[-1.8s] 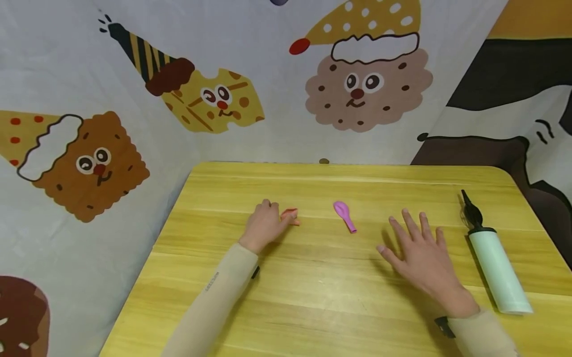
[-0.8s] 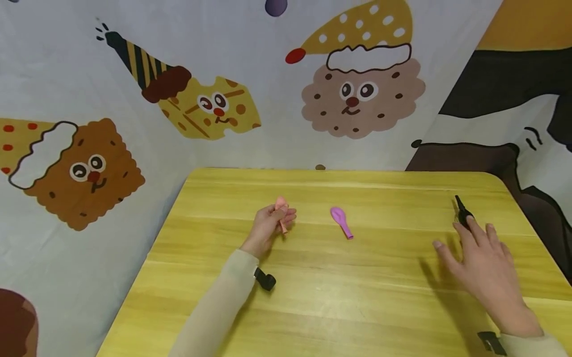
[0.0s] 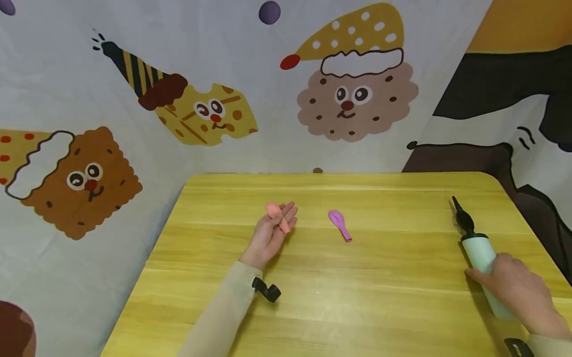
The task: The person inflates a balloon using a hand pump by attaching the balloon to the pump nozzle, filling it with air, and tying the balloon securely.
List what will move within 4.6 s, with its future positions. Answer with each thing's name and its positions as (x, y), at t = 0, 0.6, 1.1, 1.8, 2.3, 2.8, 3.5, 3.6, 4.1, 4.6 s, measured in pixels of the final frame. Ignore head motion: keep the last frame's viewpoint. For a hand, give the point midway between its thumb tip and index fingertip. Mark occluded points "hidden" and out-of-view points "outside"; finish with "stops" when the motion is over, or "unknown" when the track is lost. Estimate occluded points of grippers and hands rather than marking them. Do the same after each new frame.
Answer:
peach balloon: (276, 213) (272, 210) (278, 209) (286, 212) (288, 214) (293, 219) (297, 212) stops
mint green hand pump: (484, 262) (439, 255) (384, 270) (363, 268) (357, 266) (352, 264) (348, 260) stops
left hand: (284, 209) (284, 210) (291, 206) (301, 212) (306, 214) (312, 220) (307, 211) (308, 214) (309, 208) (310, 218)
right hand: (489, 279) (445, 256) (383, 273) (362, 273) (357, 271) (351, 268) (348, 264) stops

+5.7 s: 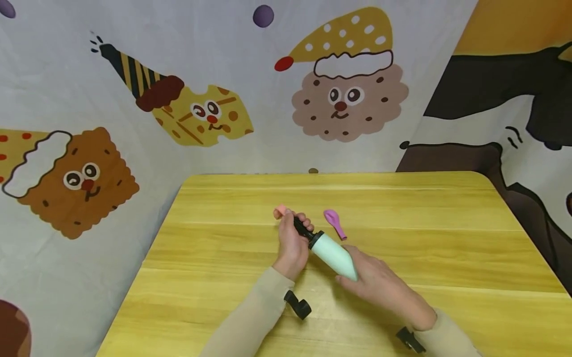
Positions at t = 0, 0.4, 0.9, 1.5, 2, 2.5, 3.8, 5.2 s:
peach balloon: (281, 211) (281, 207) (280, 207) (281, 204) (261, 198) (271, 206) (254, 190) (237, 192)
mint green hand pump: (331, 253) (331, 249) (332, 247) (332, 248) (326, 254) (316, 247) (308, 247) (315, 258)
left hand: (294, 212) (289, 207) (293, 205) (290, 206) (272, 204) (283, 203) (272, 203) (260, 205)
right hand: (339, 262) (338, 258) (343, 258) (341, 260) (335, 268) (324, 263) (316, 260) (326, 273)

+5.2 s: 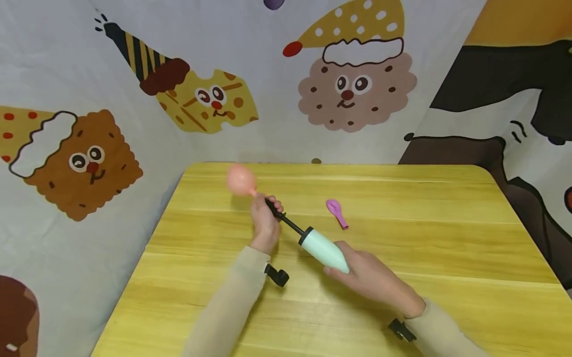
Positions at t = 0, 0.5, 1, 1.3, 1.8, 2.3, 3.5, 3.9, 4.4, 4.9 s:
peach balloon: (241, 180) (256, 177) (238, 180) (257, 182) (234, 178) (252, 181) (258, 172) (238, 172) (258, 175) (227, 175)
mint green hand pump: (318, 246) (315, 236) (318, 247) (315, 241) (324, 249) (313, 240) (316, 234) (330, 248) (319, 239) (322, 252)
left hand: (264, 193) (276, 193) (264, 194) (279, 199) (256, 191) (275, 198) (282, 192) (262, 188) (280, 195) (252, 191)
right hand: (329, 261) (324, 251) (329, 260) (323, 252) (335, 262) (321, 253) (324, 251) (342, 263) (325, 254) (334, 265)

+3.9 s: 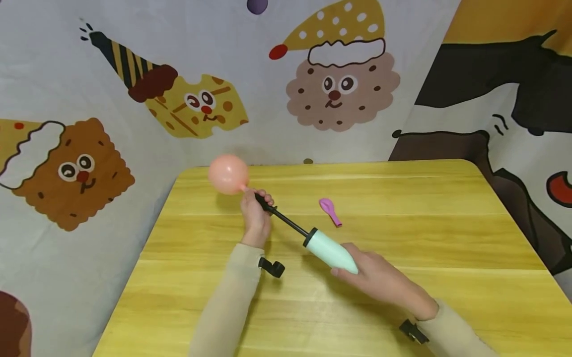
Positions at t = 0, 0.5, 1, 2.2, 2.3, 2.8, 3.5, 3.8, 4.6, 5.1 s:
peach balloon: (229, 175) (249, 176) (219, 178) (209, 181) (216, 180) (236, 184) (245, 184) (237, 184) (236, 181) (223, 181)
mint green hand pump: (323, 246) (312, 238) (314, 251) (304, 248) (302, 246) (304, 241) (307, 244) (303, 242) (307, 243) (312, 248)
left hand: (254, 190) (272, 195) (244, 193) (238, 195) (245, 196) (264, 201) (269, 205) (259, 202) (265, 202) (249, 198)
right hand: (335, 260) (318, 252) (326, 263) (316, 260) (313, 258) (313, 253) (315, 256) (312, 255) (316, 255) (325, 261)

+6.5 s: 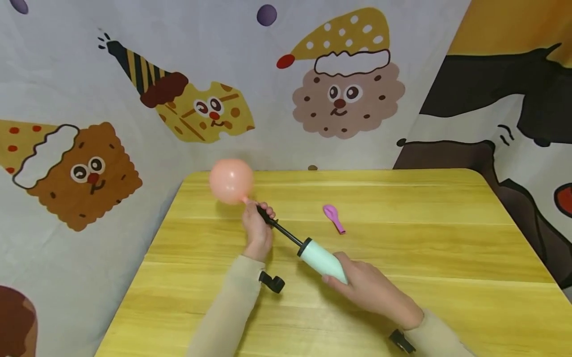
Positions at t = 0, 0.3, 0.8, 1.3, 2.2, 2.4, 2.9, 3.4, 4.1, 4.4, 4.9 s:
peach balloon: (231, 181) (247, 188) (223, 184) (241, 185) (236, 187) (243, 185) (245, 190) (237, 186) (248, 192) stops
left hand: (255, 202) (271, 209) (254, 200) (267, 206) (261, 204) (269, 207) (269, 206) (264, 207) (274, 211) (275, 208) (269, 205)
right hand: (329, 270) (318, 263) (330, 266) (320, 263) (327, 266) (320, 263) (320, 259) (326, 267) (317, 260) (319, 258) (322, 259)

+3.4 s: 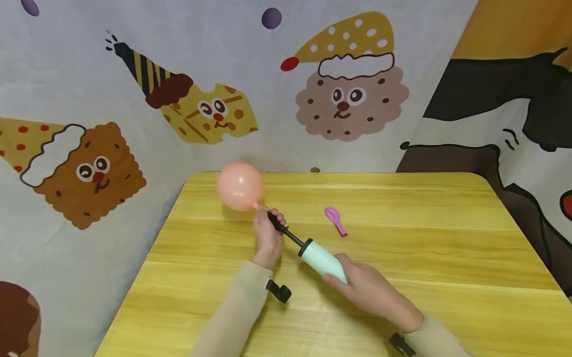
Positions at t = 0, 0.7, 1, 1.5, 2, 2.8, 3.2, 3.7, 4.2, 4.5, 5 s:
peach balloon: (240, 186) (251, 193) (252, 189) (250, 189) (244, 185) (253, 176) (256, 176) (259, 179) (267, 185) (276, 187) (297, 189)
mint green hand pump: (318, 258) (310, 252) (311, 249) (315, 251) (349, 250) (442, 239) (450, 240) (448, 240) (454, 245) stops
left hand: (266, 208) (276, 212) (278, 209) (272, 206) (267, 198) (264, 203) (264, 205) (266, 210) (273, 215) (281, 220) (298, 223)
right hand: (328, 269) (319, 262) (321, 260) (324, 261) (358, 260) (455, 253) (465, 251) (464, 254) (454, 243) (417, 228) (350, 222)

